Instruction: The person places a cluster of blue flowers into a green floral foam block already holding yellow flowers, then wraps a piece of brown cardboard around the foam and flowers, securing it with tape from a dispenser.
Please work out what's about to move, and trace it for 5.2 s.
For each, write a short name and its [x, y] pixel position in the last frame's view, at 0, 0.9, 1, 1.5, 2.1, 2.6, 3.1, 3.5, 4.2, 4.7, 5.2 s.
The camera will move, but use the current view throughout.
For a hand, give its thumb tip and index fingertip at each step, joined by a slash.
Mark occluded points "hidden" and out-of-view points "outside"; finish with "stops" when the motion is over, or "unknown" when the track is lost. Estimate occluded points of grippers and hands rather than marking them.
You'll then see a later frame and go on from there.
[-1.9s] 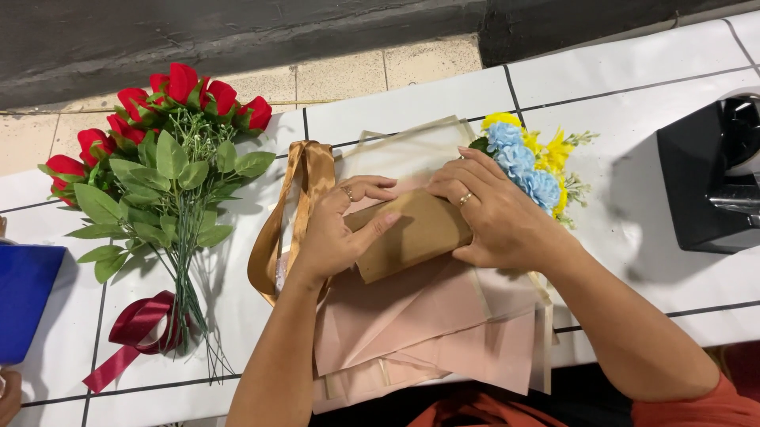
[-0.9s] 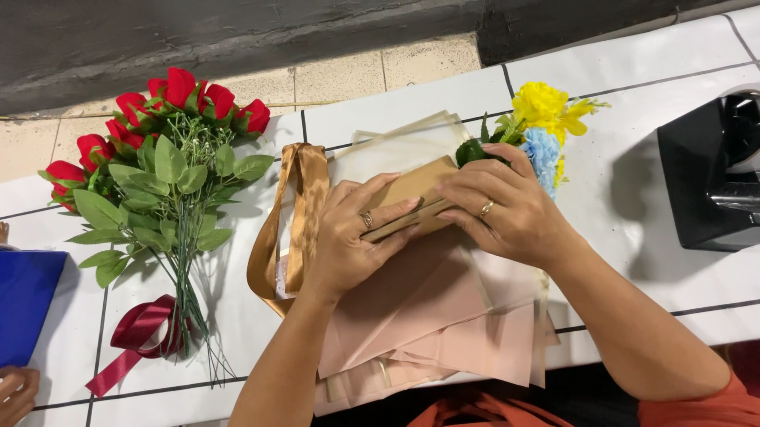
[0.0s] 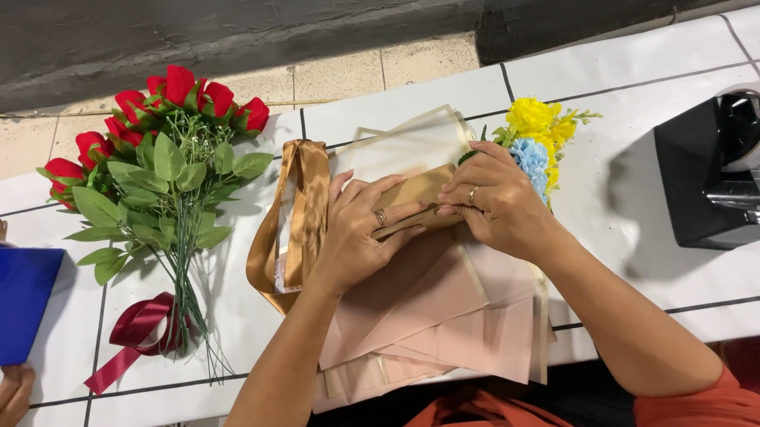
blue and yellow flower arrangement: [530, 146] [532, 149] [531, 148] [517, 163] [517, 172] [515, 175] [510, 172] [511, 170] [508, 175] stops
black tape dispenser: [711, 170] [711, 170] [711, 170] [711, 170] [711, 170] [711, 170] [711, 170] [711, 170] [711, 170] [690, 181] [668, 188]
left hand: [424, 228]/[422, 207] [423, 227]/[426, 216] [423, 227]/[426, 215] [417, 223]/[427, 214] [416, 225]/[424, 214] [415, 229]/[422, 217] [412, 225]/[417, 212] stops
right hand: [434, 207]/[443, 201] [439, 201]/[445, 201] [437, 201]/[443, 202] [567, 106]/[568, 90] [559, 109]/[557, 94] [587, 101]/[591, 104] outside [756, 184]/[750, 201] [748, 193]/outside [696, 200]/outside [666, 215]/[757, 226]

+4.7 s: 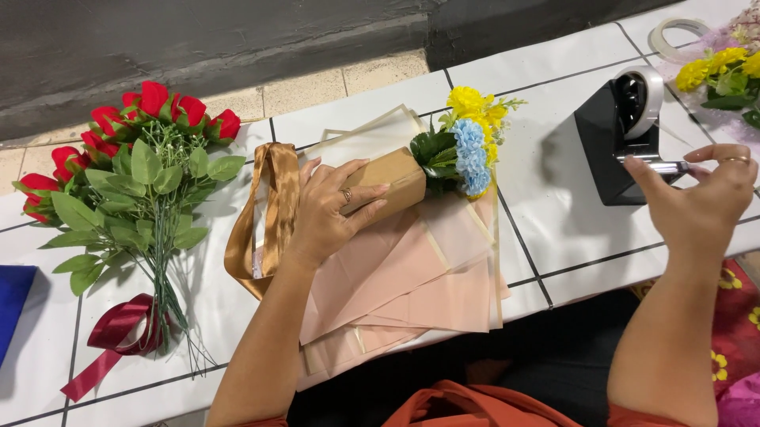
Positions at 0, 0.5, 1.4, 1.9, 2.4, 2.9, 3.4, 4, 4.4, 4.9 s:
blue and yellow flower arrangement: [464, 144] [464, 142] [463, 136] [452, 134] stops
black tape dispenser: [622, 140] [603, 143] [531, 158] stops
clear tape strip: hidden hidden hidden hidden hidden hidden [569, 207] [561, 215] [549, 231] [419, 170]
right hand: [631, 158]/[689, 161] [607, 171]/[678, 166] [533, 201]/[592, 176] [576, 186]/[577, 195] [580, 200]/[583, 213] [583, 216]/[589, 229] [585, 220]/[587, 229] [562, 220]/[562, 232] [550, 234]/[551, 246] [430, 179]/[428, 189]

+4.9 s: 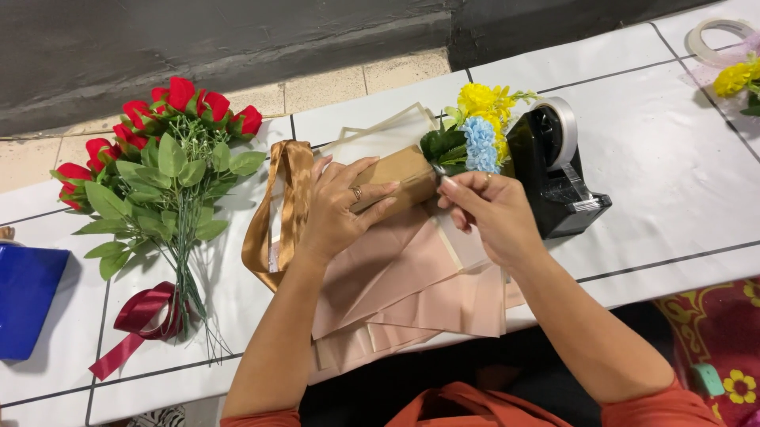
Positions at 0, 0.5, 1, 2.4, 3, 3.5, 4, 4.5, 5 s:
blue and yellow flower arrangement: [474, 133] [477, 134] [476, 134] [476, 136] [479, 111] [482, 107] [485, 116] stops
clear tape strip: [437, 172] [415, 178] [412, 180] [417, 182] [413, 181] [411, 185] [416, 187] stops
right hand: [448, 182]/[445, 192] [424, 174]/[422, 183] [425, 177]/[422, 184] [426, 190]/[455, 204] [425, 181]/[413, 138] [413, 182]/[420, 166] [408, 177]/[423, 174] [412, 171]/[413, 156] [411, 163]/[410, 156]

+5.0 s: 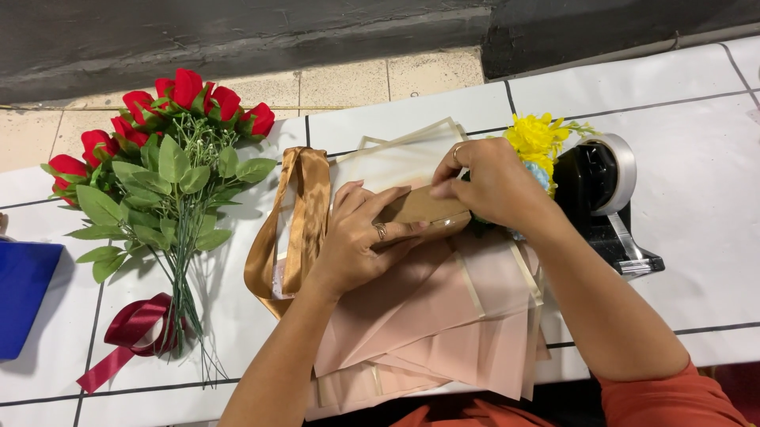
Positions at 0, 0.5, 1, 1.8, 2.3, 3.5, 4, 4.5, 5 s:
blue and yellow flower arrangement: [534, 152] [535, 153] [530, 155] [512, 164] stops
clear tape strip: hidden hidden hidden hidden hidden hidden [634, 271] [624, 266] [637, 292]
left hand: [419, 239]/[422, 229] [419, 238]/[426, 229] [402, 252]/[384, 173] [398, 235]/[367, 211] stops
right hand: [438, 191]/[437, 183] [438, 194]/[433, 177] [451, 235]/[425, 169] [632, 218]/[647, 189] [635, 241]/[633, 243] [656, 269]/[654, 287] [636, 284]/[636, 295] [619, 273]/[621, 282] [633, 289]/[636, 295]

